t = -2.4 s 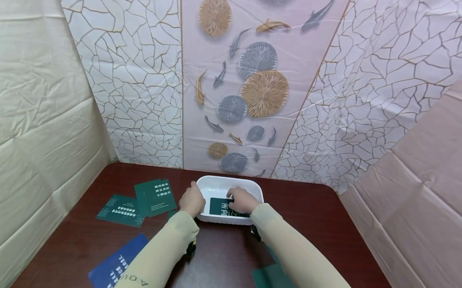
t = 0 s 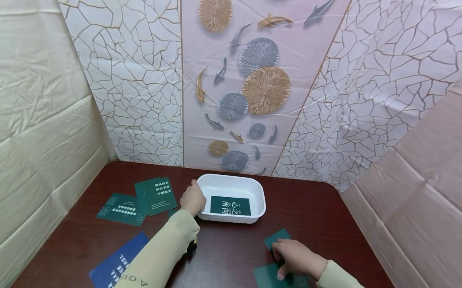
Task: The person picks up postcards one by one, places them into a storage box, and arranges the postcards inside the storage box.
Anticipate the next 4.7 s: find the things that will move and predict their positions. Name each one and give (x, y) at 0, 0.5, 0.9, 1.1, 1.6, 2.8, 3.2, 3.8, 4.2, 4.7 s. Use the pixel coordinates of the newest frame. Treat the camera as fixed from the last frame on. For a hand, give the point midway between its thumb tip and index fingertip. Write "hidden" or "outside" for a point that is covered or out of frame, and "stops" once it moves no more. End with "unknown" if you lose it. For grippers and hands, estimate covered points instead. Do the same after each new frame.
mostly plain green postcard: (279, 279) (279, 279) (280, 280) (280, 280) (282, 278) (274, 234) (268, 213) (249, 192) (243, 189) (233, 195)
right hand: (282, 266) (281, 266) (282, 266) (283, 265) (282, 262) (284, 219) (282, 201) (262, 181) (255, 178) (241, 183)

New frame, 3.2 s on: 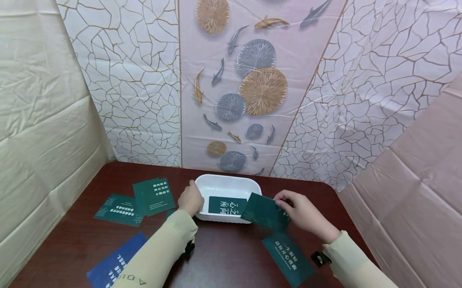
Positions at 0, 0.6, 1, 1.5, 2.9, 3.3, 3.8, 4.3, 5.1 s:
mostly plain green postcard: (266, 212) (247, 192) (241, 188) (230, 195) (227, 201) (227, 204) stops
right hand: (279, 201) (260, 181) (253, 178) (239, 183) (235, 193) (234, 196) (234, 198) (234, 200) (235, 196)

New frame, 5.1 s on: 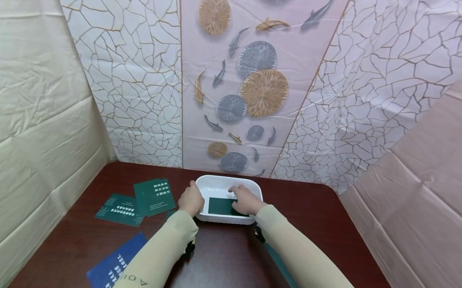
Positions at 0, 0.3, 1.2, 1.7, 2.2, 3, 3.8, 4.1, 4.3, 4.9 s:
green postcard with two-line slogan: (279, 264) (279, 264) (279, 264) (286, 257) (287, 259) (287, 258) (288, 259) (287, 259) (288, 260) (294, 261)
right hand: (235, 197) (246, 188) (276, 214) (284, 236) (286, 241) (287, 243) (287, 244) (287, 242) (287, 243) (297, 240)

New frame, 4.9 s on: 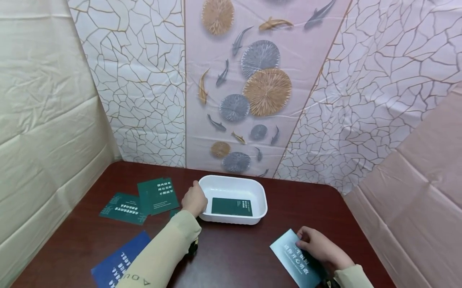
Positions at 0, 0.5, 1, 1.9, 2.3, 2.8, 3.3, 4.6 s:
green postcard with two-line slogan: (298, 259) (305, 243) (299, 226) (254, 182) (241, 186) (236, 194) (235, 196) (230, 204)
right hand: (301, 240) (307, 222) (303, 206) (268, 172) (250, 175) (238, 180) (236, 187) (231, 196)

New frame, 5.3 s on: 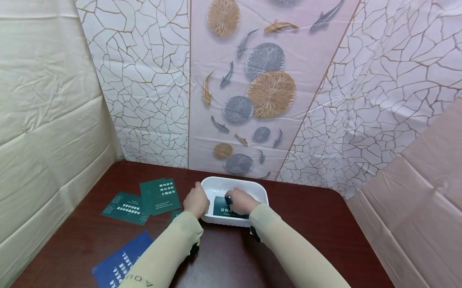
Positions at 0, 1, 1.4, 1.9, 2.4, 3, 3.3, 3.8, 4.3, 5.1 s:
green postcard with two-line slogan: (232, 208) (231, 210) (240, 214) stops
blue postcard: (123, 264) (123, 264) (123, 264) (123, 264) (133, 283) (133, 274) (136, 270) (133, 272) (133, 272) (131, 264)
left hand: (207, 191) (207, 192) (207, 192) (202, 185) (162, 233) (137, 255) (139, 255) (137, 254) (136, 251) (136, 242)
right hand: (232, 201) (231, 205) (242, 192) (270, 198) stops

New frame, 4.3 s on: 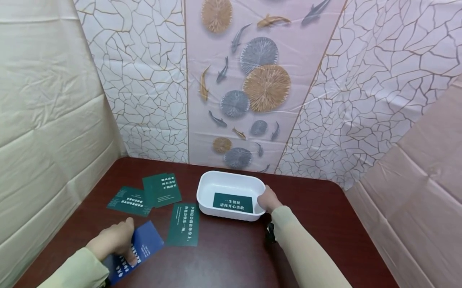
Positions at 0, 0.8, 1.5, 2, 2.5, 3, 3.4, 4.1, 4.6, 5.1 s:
blue postcard: (133, 252) (131, 244) (133, 242) (140, 232) (169, 208) (206, 177) (226, 181) (230, 189) (232, 191) (235, 196)
left hand: (139, 241) (139, 233) (138, 229) (145, 220) (171, 201) (201, 178) (224, 179) (225, 187) (228, 189) (230, 196)

